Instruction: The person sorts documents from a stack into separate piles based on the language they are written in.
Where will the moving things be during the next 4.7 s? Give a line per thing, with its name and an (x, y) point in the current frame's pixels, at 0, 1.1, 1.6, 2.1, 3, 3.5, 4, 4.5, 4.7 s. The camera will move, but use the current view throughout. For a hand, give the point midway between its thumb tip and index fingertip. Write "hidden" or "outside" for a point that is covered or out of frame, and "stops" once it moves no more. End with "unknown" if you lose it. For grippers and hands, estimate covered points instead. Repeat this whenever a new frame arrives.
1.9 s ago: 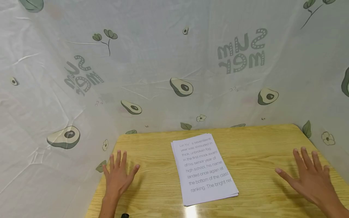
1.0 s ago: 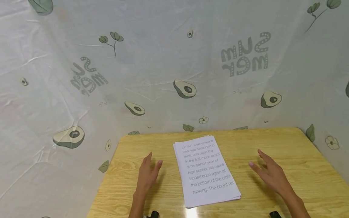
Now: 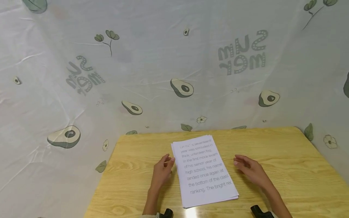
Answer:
white sheet with English text: (203, 169) (206, 167) (206, 166) (206, 165) (206, 164) (206, 161) (206, 159) (214, 159) (219, 159)
left hand: (175, 156) (186, 153) (186, 157) (187, 158) (187, 159) (185, 157) (186, 157) (193, 156) (198, 157)
right hand: (238, 159) (231, 161) (232, 165) (229, 164) (230, 162) (231, 160) (232, 160) (239, 159) (245, 160)

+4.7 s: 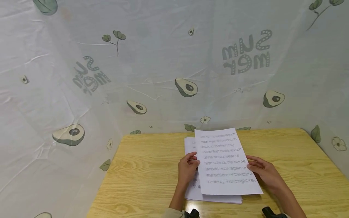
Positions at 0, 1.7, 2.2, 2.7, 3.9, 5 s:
white sheet with English text: (223, 160) (259, 165) (264, 167) (264, 169) (262, 165) (262, 165)
left hand: (202, 157) (235, 159) (240, 161) (240, 162) (208, 155) (190, 158)

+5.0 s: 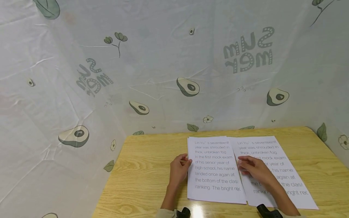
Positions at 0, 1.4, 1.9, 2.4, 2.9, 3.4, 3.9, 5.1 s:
white sheet with English text: (214, 167) (214, 166) (211, 166) (210, 165) (211, 163) (211, 162) (215, 160) (246, 162)
left hand: (193, 158) (194, 159) (192, 157) (191, 157) (191, 157) (191, 156) (194, 155) (221, 154)
right hand: (241, 160) (237, 160) (235, 159) (232, 158) (234, 158) (236, 155) (241, 154) (273, 155)

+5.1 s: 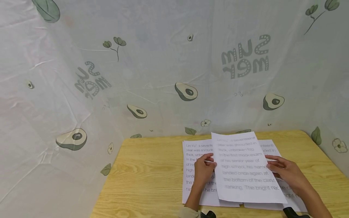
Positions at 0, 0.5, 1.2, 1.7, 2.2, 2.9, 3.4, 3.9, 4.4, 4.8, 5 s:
white sheet with English text: (243, 167) (253, 169) (262, 170) (265, 170) (265, 172) (260, 166) stops
white sheet with English text: (196, 167) (196, 167) (196, 167) (196, 167) (196, 167) (196, 167) (196, 167) (196, 167) (207, 164) stops
left hand: (218, 159) (228, 159) (238, 160) (241, 161) (240, 160) (208, 156) (190, 158) (188, 159) stops
right hand: (270, 160) (278, 160) (287, 161) (292, 163) (294, 163) (254, 163) (234, 163) (231, 164) stops

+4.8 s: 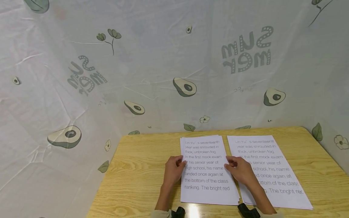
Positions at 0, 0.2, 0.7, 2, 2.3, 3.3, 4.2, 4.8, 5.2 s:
white sheet with English text: (207, 167) (207, 167) (206, 167) (206, 155) (212, 157) (245, 166) (263, 169) (264, 170) (263, 172)
left hand: (188, 159) (188, 158) (187, 158) (184, 150) (190, 151) (221, 156) (239, 157) (241, 158) (235, 153)
right hand: (229, 161) (228, 160) (227, 159) (231, 147) (237, 148) (271, 158) (290, 161) (293, 163) (289, 159)

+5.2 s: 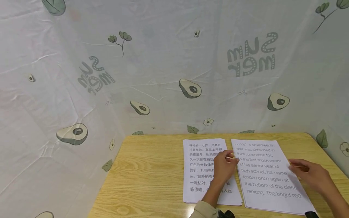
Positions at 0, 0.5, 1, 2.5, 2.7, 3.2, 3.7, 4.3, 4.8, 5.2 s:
white sheet with Chinese text: (209, 169) (209, 169) (209, 169) (209, 171) (210, 171) (209, 170) (208, 169) (204, 167) (194, 168) (184, 169)
left hand: (239, 155) (218, 156) (198, 158) (191, 163) (192, 162) (191, 162) (188, 162) (184, 163) (175, 163) (166, 164)
right hand: (292, 163) (258, 163) (236, 165) (232, 167) (231, 166) (232, 166) (233, 165) (229, 164) (220, 165) (209, 166)

